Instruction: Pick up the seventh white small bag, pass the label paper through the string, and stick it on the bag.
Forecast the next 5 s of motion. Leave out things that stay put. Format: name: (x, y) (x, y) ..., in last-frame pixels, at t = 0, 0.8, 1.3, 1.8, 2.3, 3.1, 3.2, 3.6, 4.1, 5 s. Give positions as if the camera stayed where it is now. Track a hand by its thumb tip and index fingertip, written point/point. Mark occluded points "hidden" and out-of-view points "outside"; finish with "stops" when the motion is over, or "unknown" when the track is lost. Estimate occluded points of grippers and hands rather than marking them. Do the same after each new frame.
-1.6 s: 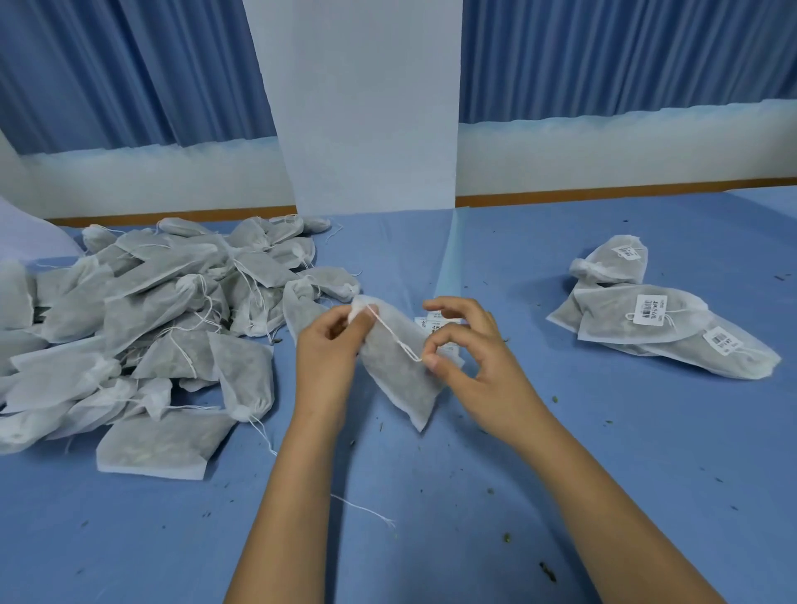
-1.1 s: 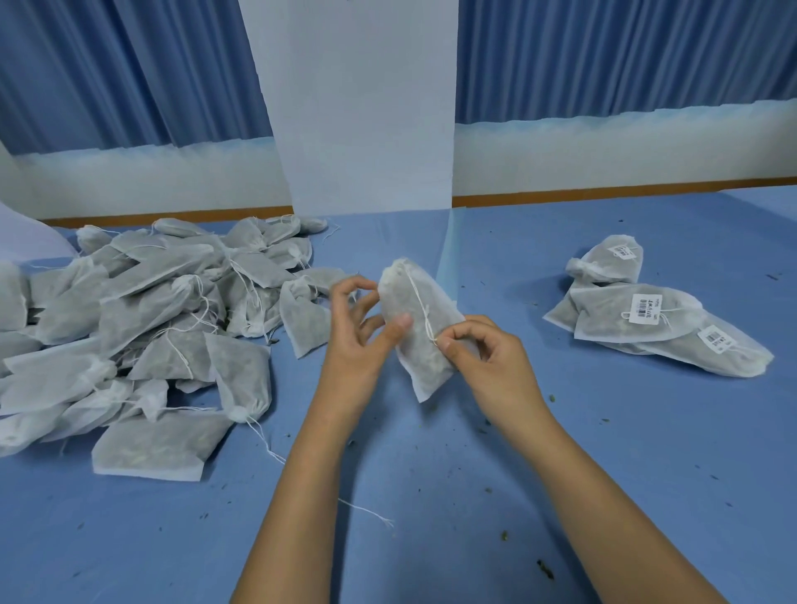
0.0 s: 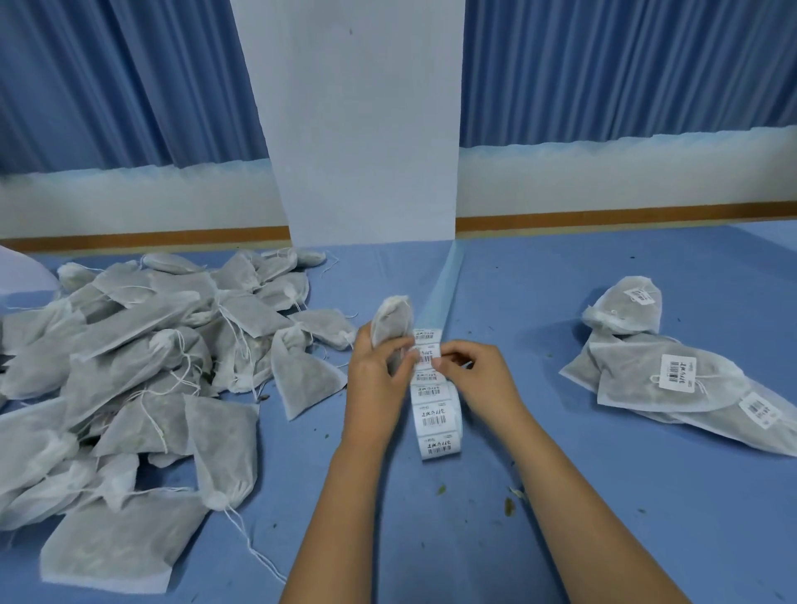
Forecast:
white drawstring bag: (392, 326) (411, 336) (380, 335) (411, 392) (455, 422) (467, 422) (466, 422) (464, 419) (459, 398) (620, 379)
white barcode label: (426, 336) (428, 356) (410, 354) (423, 376) (481, 425) (458, 419) (459, 419) (464, 420) (457, 407) (651, 386)
left hand: (412, 350)/(414, 337) (420, 356)/(421, 335) (390, 351)/(400, 345) (400, 367)/(411, 370) (467, 410)/(476, 403) (486, 445)/(486, 397) (484, 445)/(482, 394) (457, 407)/(473, 384) (443, 448)/(466, 370) (627, 399)/(586, 364)
right hand: (434, 362)/(428, 358) (434, 365)/(427, 365) (430, 372)/(421, 372) (472, 340)/(463, 357) (481, 417)/(480, 417) (471, 420)/(464, 413) (472, 422)/(464, 417) (492, 428)/(460, 416) (460, 408)/(473, 373) (658, 413)/(638, 410)

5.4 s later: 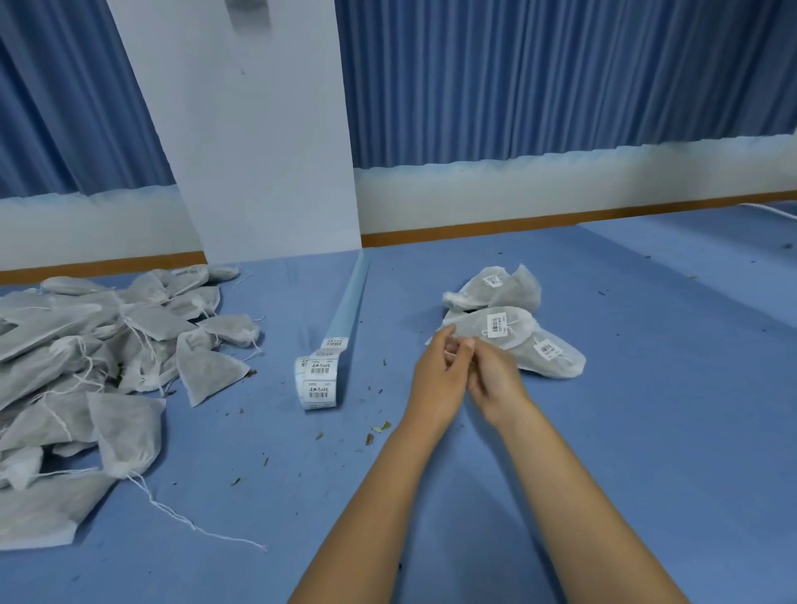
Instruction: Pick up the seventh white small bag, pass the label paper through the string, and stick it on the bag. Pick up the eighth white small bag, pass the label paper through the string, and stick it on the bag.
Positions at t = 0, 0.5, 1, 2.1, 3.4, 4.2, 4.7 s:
white drawstring bag: (127, 431) (127, 431) (210, 357) (174, 459) (190, 464) (251, 448) (250, 447)
left hand: (466, 340)/(456, 322) (216, 410)/(184, 408) (234, 376)/(238, 355) (288, 388)/(288, 392) (308, 398)/(304, 395) (293, 389)/(291, 400) (284, 381)/(285, 390)
right hand: (456, 348)/(447, 343) (273, 414)/(265, 420) (237, 428)/(245, 420) (308, 381)/(305, 385) (304, 380)/(295, 381) (299, 382)/(294, 390) (288, 382)/(293, 387)

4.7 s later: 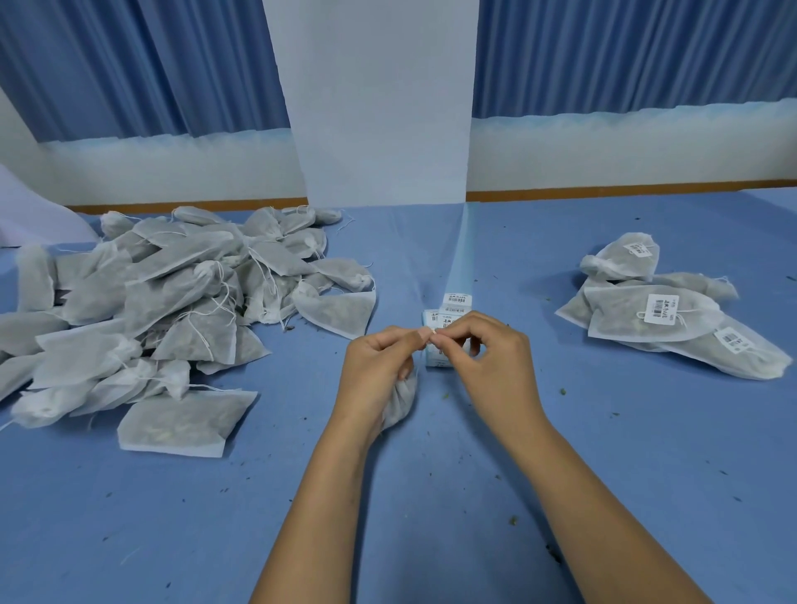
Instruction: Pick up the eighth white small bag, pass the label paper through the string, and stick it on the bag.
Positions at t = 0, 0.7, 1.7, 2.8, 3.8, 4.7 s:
white drawstring bag: (398, 399) (396, 401) (393, 402) (406, 345) (415, 279) (376, 306)
white barcode label: (457, 300) (457, 300) (457, 300) hidden (442, 277) (375, 268)
left hand: (424, 333)/(428, 343) (432, 338)/(433, 331) (435, 347)/(432, 351) (418, 321)/(410, 314) (436, 291)/(435, 276) (360, 268)/(367, 262)
right hand: (431, 335)/(435, 340) (459, 327)/(458, 334) (488, 313)/(485, 316) (415, 350)/(418, 355) (448, 294)/(441, 293) (463, 285)/(475, 285)

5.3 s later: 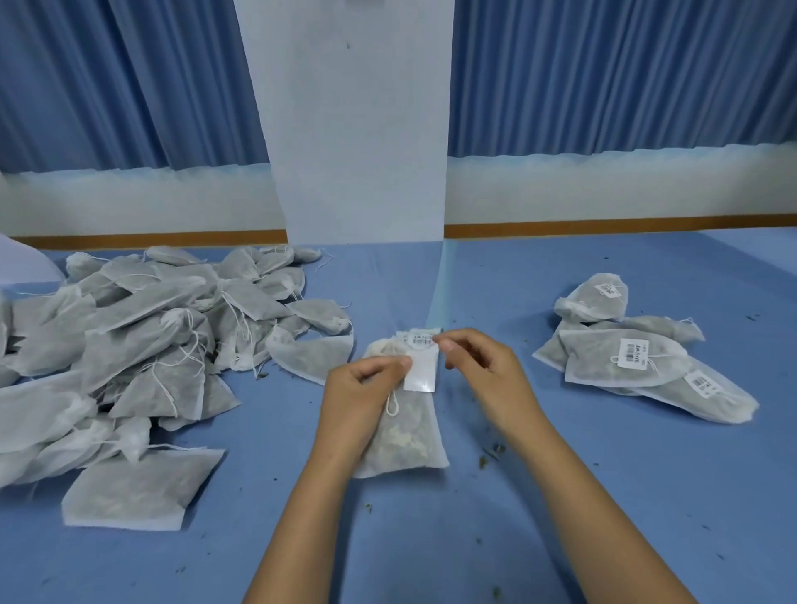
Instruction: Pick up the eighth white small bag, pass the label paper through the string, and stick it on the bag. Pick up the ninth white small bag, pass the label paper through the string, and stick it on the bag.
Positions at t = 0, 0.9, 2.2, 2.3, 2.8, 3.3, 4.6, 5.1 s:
white drawstring bag: (401, 417) (417, 412) (434, 417) (434, 418) (431, 418) (437, 416) (594, 322) (594, 322)
roll of barcode labels: (421, 341) (421, 341) (421, 341) (421, 341) (421, 341) (421, 341) (451, 364) (454, 392)
white barcode label: (421, 370) (470, 348) (428, 373) (426, 377) (429, 375) (432, 380) (614, 317) (614, 317)
white barcode label: (422, 339) (422, 339) hidden hidden hidden hidden hidden (452, 353)
left hand: (407, 358)/(416, 361) (416, 362)/(429, 358) (426, 404)/(440, 352) (428, 408)/(443, 353) (431, 377)/(441, 345) (423, 373)/(436, 345) (448, 362)/(444, 346) (335, 371)/(320, 342)
right hand: (439, 344)/(432, 345) (482, 345)/(476, 339) (442, 367)/(454, 360) (438, 372)/(460, 364) (425, 380)/(459, 369) (433, 373)/(438, 385) (450, 368)/(448, 369) (440, 399)/(441, 385)

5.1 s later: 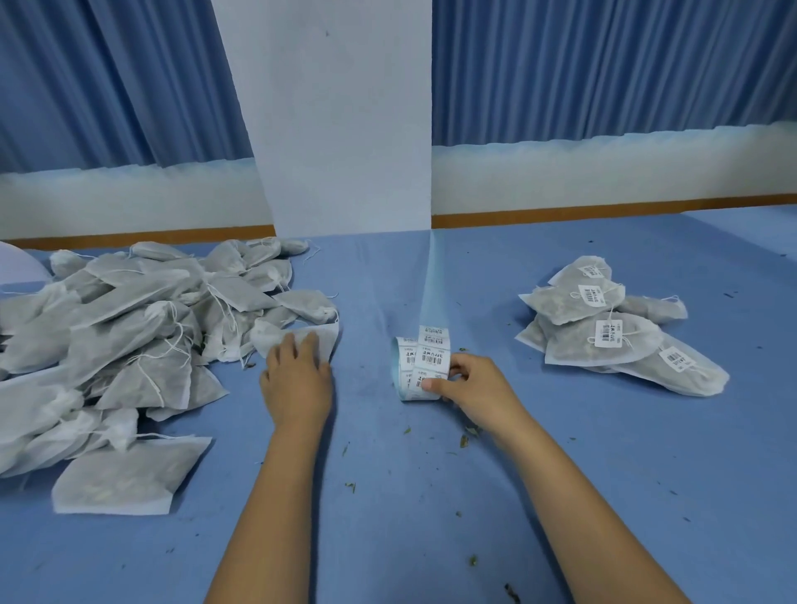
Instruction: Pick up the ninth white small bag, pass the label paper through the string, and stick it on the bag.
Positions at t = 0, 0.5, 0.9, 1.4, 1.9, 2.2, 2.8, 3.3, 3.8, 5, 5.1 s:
white drawstring bag: (299, 339) (319, 343) (425, 331) (372, 402) (405, 414) (405, 397) (351, 438) (350, 442) (370, 428) (372, 447) (372, 448)
roll of barcode labels: (422, 367) (403, 375) stops
left hand: (320, 359)/(305, 330) (322, 365)/(302, 340) (373, 355)/(405, 326) (354, 333)/(364, 352) (380, 351)/(420, 335) (407, 349)/(400, 329) (411, 357)/(410, 364) (371, 327)/(380, 325) (426, 381)/(425, 380) (410, 350)/(407, 378) (409, 349)/(410, 375)
right hand: (421, 381)/(422, 367) (444, 342)/(459, 345) (422, 341)/(431, 309) (397, 359)/(369, 359) (404, 371)/(401, 363) (420, 351)/(420, 350) (449, 330)/(445, 339) (418, 362)/(406, 367) (429, 343)/(422, 348) (408, 351)/(417, 358) (414, 350)/(417, 358)

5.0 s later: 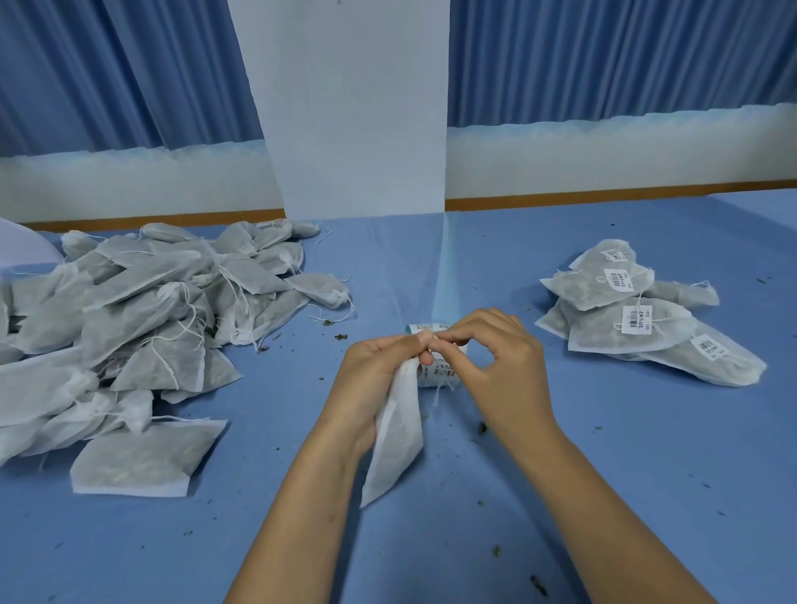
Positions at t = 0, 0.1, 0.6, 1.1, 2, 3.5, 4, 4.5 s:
white drawstring bag: (395, 433) (394, 434) (379, 435) (387, 393) (406, 363) (389, 328) (409, 329) (359, 346)
roll of barcode labels: (436, 361) (436, 361) (436, 361) (436, 361) hidden (433, 368) (434, 383) (437, 375)
white barcode label: hidden hidden hidden hidden hidden (426, 334) (434, 341) (374, 319)
left hand: (432, 334)/(430, 363) (431, 332)/(433, 360) (431, 346)/(428, 362) (388, 316)/(407, 321) (393, 339)/(422, 335) (374, 341)/(408, 334) (422, 351)/(426, 344) (345, 321)/(358, 317)
right hand: (431, 335)/(439, 342) (437, 334)/(440, 342) (488, 317)/(482, 325) (411, 351)/(411, 359) (415, 358)/(410, 357) (436, 345)/(426, 338) (432, 354)/(423, 363) (448, 347)/(441, 352)

